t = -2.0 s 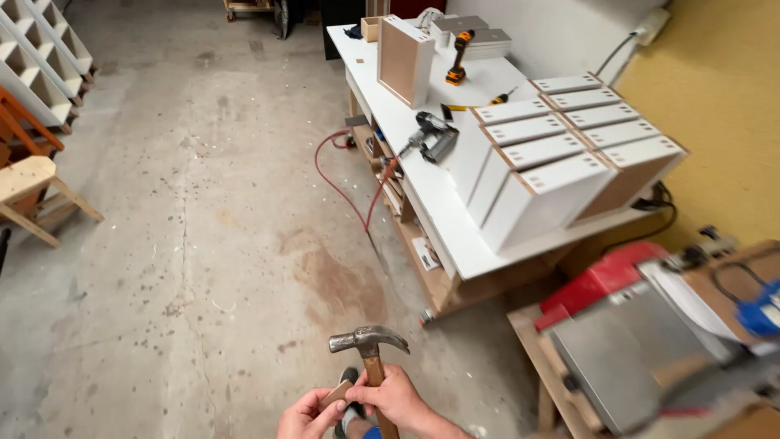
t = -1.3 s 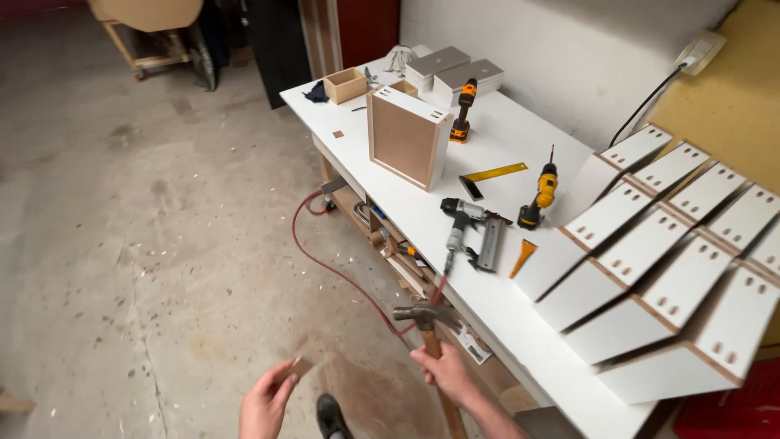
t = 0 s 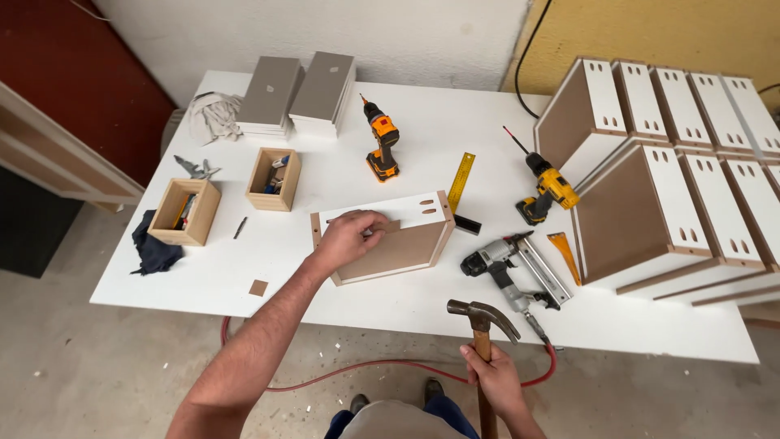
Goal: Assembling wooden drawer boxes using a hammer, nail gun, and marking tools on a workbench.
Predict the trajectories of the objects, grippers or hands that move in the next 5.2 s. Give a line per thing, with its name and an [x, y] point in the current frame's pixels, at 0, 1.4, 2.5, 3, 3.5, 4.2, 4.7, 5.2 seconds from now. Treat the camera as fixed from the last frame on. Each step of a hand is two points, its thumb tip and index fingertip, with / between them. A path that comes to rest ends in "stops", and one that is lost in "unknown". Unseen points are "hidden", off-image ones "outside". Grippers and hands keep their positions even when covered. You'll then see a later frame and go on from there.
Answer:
claw hammer with wooden handle: [483, 360] [452, 269] [488, 268] [481, 288] [419, 282] [412, 278] [442, 359] [326, 334]
small brown square shim: [389, 227] [391, 227] [431, 210] [368, 224] [349, 235] [350, 234] [328, 298] [218, 314]
left hand: [379, 232]/[386, 223] [388, 235]/[386, 230] [424, 230]/[414, 225] [360, 236]/[352, 225] [344, 244]/[336, 237] [343, 243]/[336, 239] [326, 304]/[330, 306] [214, 321]/[210, 317]
right hand: [463, 348]/[465, 359] [420, 249]/[428, 238] [457, 244]/[469, 230] [452, 269]/[457, 255] [384, 264]/[390, 254] [380, 260]/[384, 243] [436, 366]/[429, 342] [313, 336]/[308, 312]

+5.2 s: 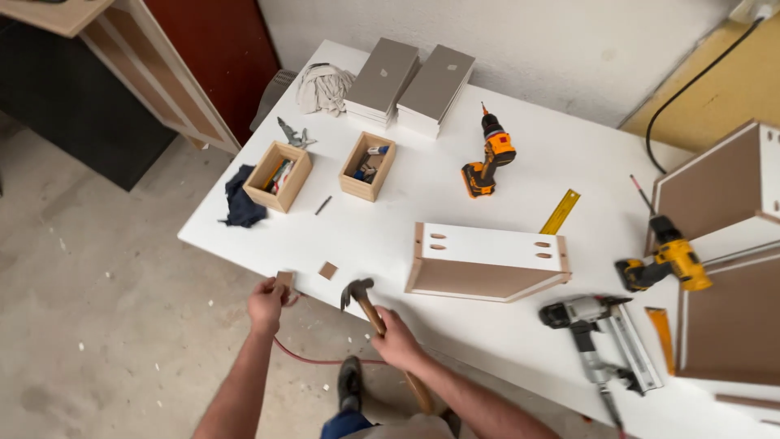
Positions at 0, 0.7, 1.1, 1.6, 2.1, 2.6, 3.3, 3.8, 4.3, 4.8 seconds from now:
claw hammer with wooden handle: [385, 335] [348, 258] stops
small brown square shim: [284, 280] [270, 234] stops
yellow try square with black handle: [558, 215] [558, 215] [558, 215] [555, 224] [613, 219] [463, 345] [415, 281] stops
left hand: [280, 286]/[276, 281] [320, 286]/[322, 281] [323, 276]/[323, 264] [342, 308]/[340, 306] [388, 340]/[382, 343] [430, 351]/[438, 325] [406, 294]/[397, 289] stops
right hand: [374, 335]/[373, 308] [344, 255]/[361, 236] [417, 342]/[421, 354] [553, 266]/[550, 264] [573, 281]/[589, 267] [461, 355]/[461, 347] [434, 294]/[433, 292] [438, 296]/[448, 292] stops

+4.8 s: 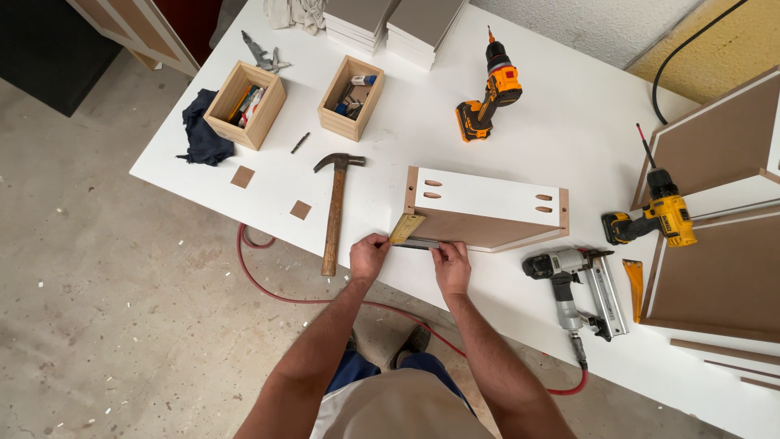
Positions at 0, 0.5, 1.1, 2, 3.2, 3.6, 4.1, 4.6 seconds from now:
yellow try square with black handle: [406, 230] [406, 230] [408, 229] [408, 231] [412, 256] [515, 307] [577, 188] [557, 172]
left hand: [390, 244]/[387, 241] [390, 243]/[387, 240] [487, 184]/[477, 171] [489, 191]/[478, 183] [491, 193]/[481, 184] [494, 192]/[505, 170] [477, 219]/[503, 180] [481, 222]/[465, 189]
right hand: [430, 249]/[438, 245] [430, 249]/[438, 245] [433, 248]/[441, 244] [433, 249]/[441, 244] [442, 276]/[448, 270] [510, 374]/[512, 372] [567, 243]/[567, 247] [562, 227]/[569, 229]

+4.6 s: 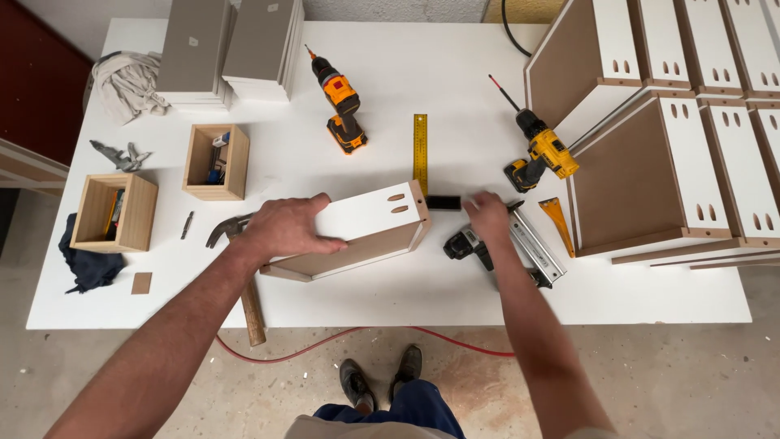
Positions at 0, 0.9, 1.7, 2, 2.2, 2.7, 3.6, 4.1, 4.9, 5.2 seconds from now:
white drawer box with brown bottom: [347, 232] [351, 238] [351, 242] [352, 240] [351, 239] [355, 241] [355, 244] stops
gray pneumatic nail gun: [506, 248] [428, 330] [375, 310] [374, 308] [373, 309] [392, 316] [397, 298] [397, 299] [418, 293] [416, 291]
left hand: [343, 249]/[326, 217] [350, 247]/[319, 220] [347, 250]/[321, 221] [347, 249]/[323, 220] [348, 250]/[321, 219] [348, 247]/[324, 217] [379, 244]/[379, 200] [378, 243]/[378, 198] [384, 239]/[379, 196] [394, 236]/[386, 196]
right hand: [465, 200]/[476, 197] [409, 350]/[414, 341] [357, 321]/[346, 345] [353, 317]/[349, 341] [357, 317]/[354, 342] [376, 324]/[370, 349] [384, 310]/[378, 335] [381, 311]/[376, 337] [400, 307]/[395, 329] [397, 302]/[393, 326]

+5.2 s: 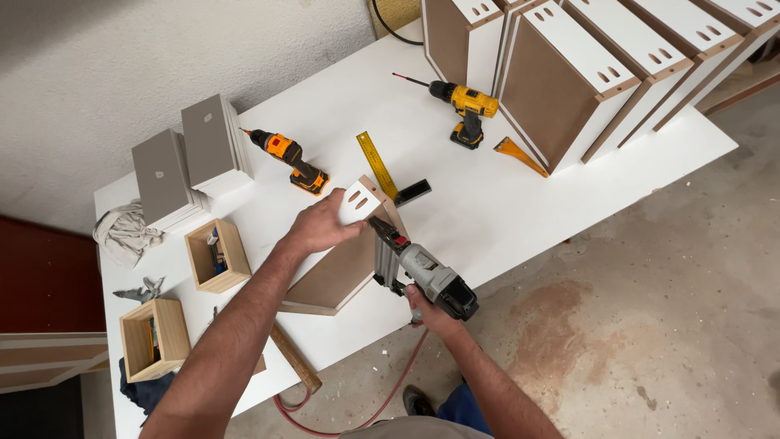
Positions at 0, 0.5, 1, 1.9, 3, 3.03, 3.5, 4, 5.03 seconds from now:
gray pneumatic nail gun: [419, 268] [419, 270] [420, 269] [418, 270] [354, 339] [354, 339] [348, 337] [355, 336] [363, 321]
left hand: [366, 225]/[348, 201] [368, 226]/[349, 201] [367, 227]/[348, 202] [367, 225]/[346, 201] [300, 286]/[302, 244] [300, 286]/[301, 245] [293, 265]/[296, 244] [296, 265]/[303, 246] [310, 287]/[298, 246]
right hand: [408, 285]/[415, 308] [405, 287]/[411, 312] [406, 281]/[405, 313] [404, 282]/[402, 304] [351, 355]/[366, 335] [351, 355]/[367, 335] [351, 343]/[371, 326] [350, 332]/[375, 318] [352, 332]/[370, 336]

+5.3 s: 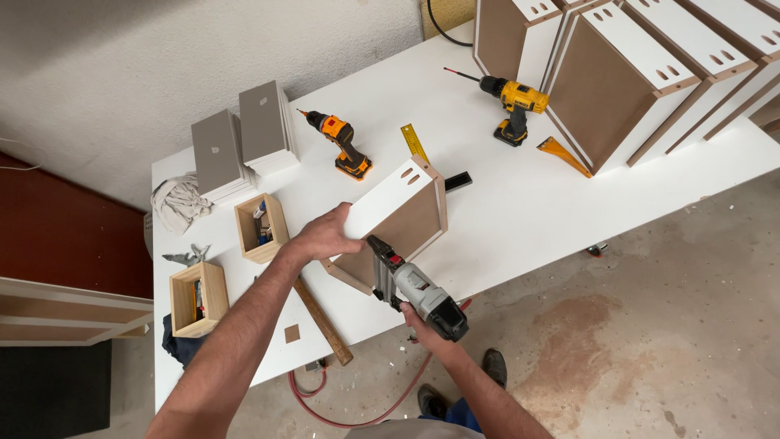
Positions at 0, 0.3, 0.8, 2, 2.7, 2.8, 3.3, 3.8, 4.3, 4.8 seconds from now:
white drawer box with brown bottom: [388, 224] [388, 223] [388, 224] [387, 213] [388, 217] [388, 216] [387, 212] [407, 238] [420, 237] [418, 237]
gray pneumatic nail gun: [414, 287] [415, 288] [435, 293] [538, 195] [551, 187] stops
left hand: [366, 249]/[354, 216] [367, 250]/[354, 217] [367, 244]/[357, 208] [341, 221]/[312, 217] [342, 243]/[320, 232] [342, 240]/[320, 227] [334, 241]/[320, 232] [329, 273]/[334, 261] [345, 256]/[333, 251] [339, 247]/[334, 247]
right hand: [397, 306]/[411, 324] [385, 301]/[410, 304] [426, 313]/[435, 327] [531, 227]/[533, 203] [427, 164]/[427, 156] [423, 164]/[426, 156] [425, 154]/[425, 157] [457, 174]/[443, 179] [453, 171]/[462, 163] [458, 185]/[460, 174]

